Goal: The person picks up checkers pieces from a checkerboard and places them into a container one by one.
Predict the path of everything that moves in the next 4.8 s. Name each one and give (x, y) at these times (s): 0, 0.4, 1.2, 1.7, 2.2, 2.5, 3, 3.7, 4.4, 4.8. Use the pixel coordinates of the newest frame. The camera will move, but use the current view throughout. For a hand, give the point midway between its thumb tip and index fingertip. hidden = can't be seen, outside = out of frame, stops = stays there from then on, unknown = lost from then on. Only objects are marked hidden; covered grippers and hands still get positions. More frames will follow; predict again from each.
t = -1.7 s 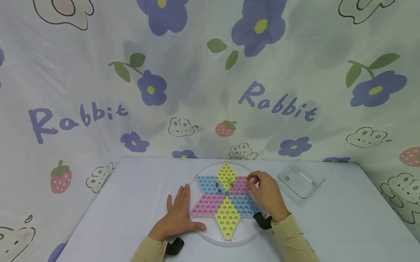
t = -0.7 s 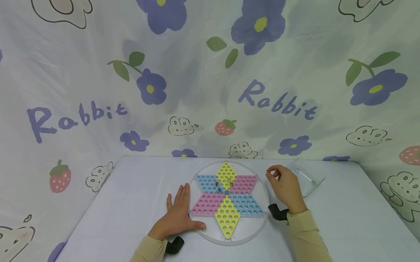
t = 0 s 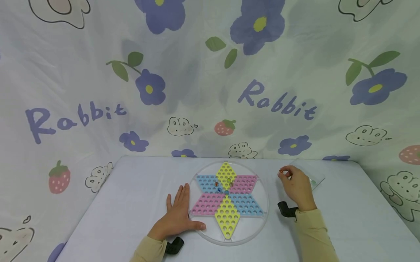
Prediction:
red glass marble: (280, 172) (281, 173) (312, 182) stops
right hand: (275, 173) (276, 175) (263, 174) (246, 179) (234, 184) (226, 188) (219, 191) (217, 195) (219, 194) (221, 193)

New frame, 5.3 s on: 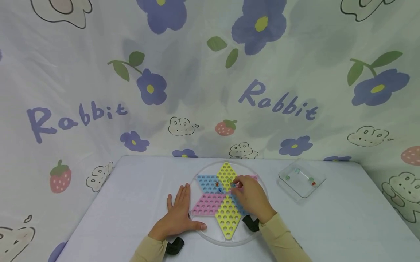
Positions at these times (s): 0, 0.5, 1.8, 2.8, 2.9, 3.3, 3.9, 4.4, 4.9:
light blue glass marble: (233, 186) (247, 180) (276, 173) (281, 174) (281, 174) (294, 179) (312, 185) stops
right hand: (226, 188) (239, 182) (270, 174) (277, 175) (277, 176) (274, 174) (255, 177) (242, 182) (231, 185)

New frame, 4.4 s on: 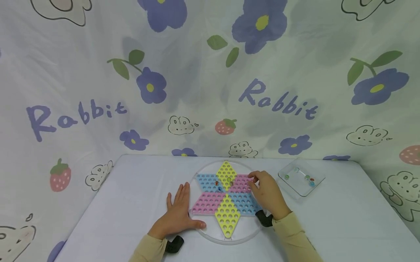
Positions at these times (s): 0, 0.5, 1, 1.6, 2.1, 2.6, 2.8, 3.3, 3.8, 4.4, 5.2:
dark blue glass marble: (220, 189) (220, 189) (220, 189) (220, 189) (219, 188) (219, 188) (220, 189) (220, 188) (224, 186) (232, 184) (249, 182)
right hand: (242, 181) (230, 184) (220, 187) (213, 187) (209, 190) (210, 192) (211, 192) (210, 191) (216, 189) (225, 188) (240, 185)

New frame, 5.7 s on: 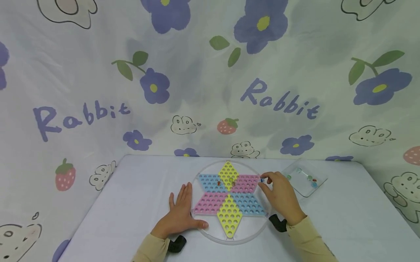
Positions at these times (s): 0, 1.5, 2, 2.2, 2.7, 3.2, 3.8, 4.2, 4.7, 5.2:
dark blue glass marble: (262, 180) (285, 177) (306, 173) stops
right hand: (254, 183) (280, 180) (274, 178) (270, 178) (255, 179) (241, 180) (233, 180) (229, 181) (227, 182) (227, 184)

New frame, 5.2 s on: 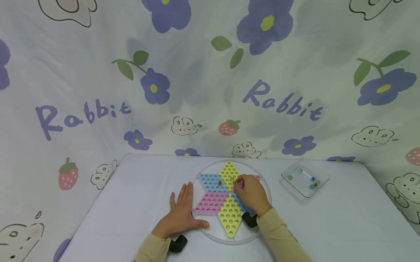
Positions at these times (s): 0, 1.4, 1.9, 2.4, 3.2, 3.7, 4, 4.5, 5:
amber glass marble: (235, 183) (235, 183) (235, 183) (239, 183) (251, 181) (261, 181) (268, 180) (282, 177) (287, 177)
right hand: (228, 186) (228, 186) (230, 186) (233, 185) (244, 184) (255, 183) (262, 182) (276, 179) (281, 180)

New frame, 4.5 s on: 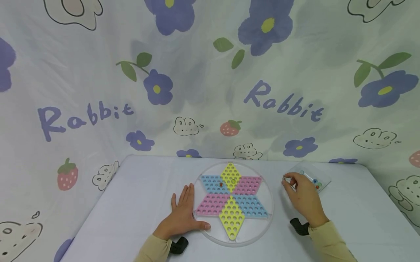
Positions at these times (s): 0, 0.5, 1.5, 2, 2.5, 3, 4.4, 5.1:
amber glass marble: (284, 179) (289, 179) (303, 180) (310, 180) stops
right hand: (277, 181) (282, 182) (279, 183) (264, 182) (255, 180) (244, 180) (227, 180) (226, 183)

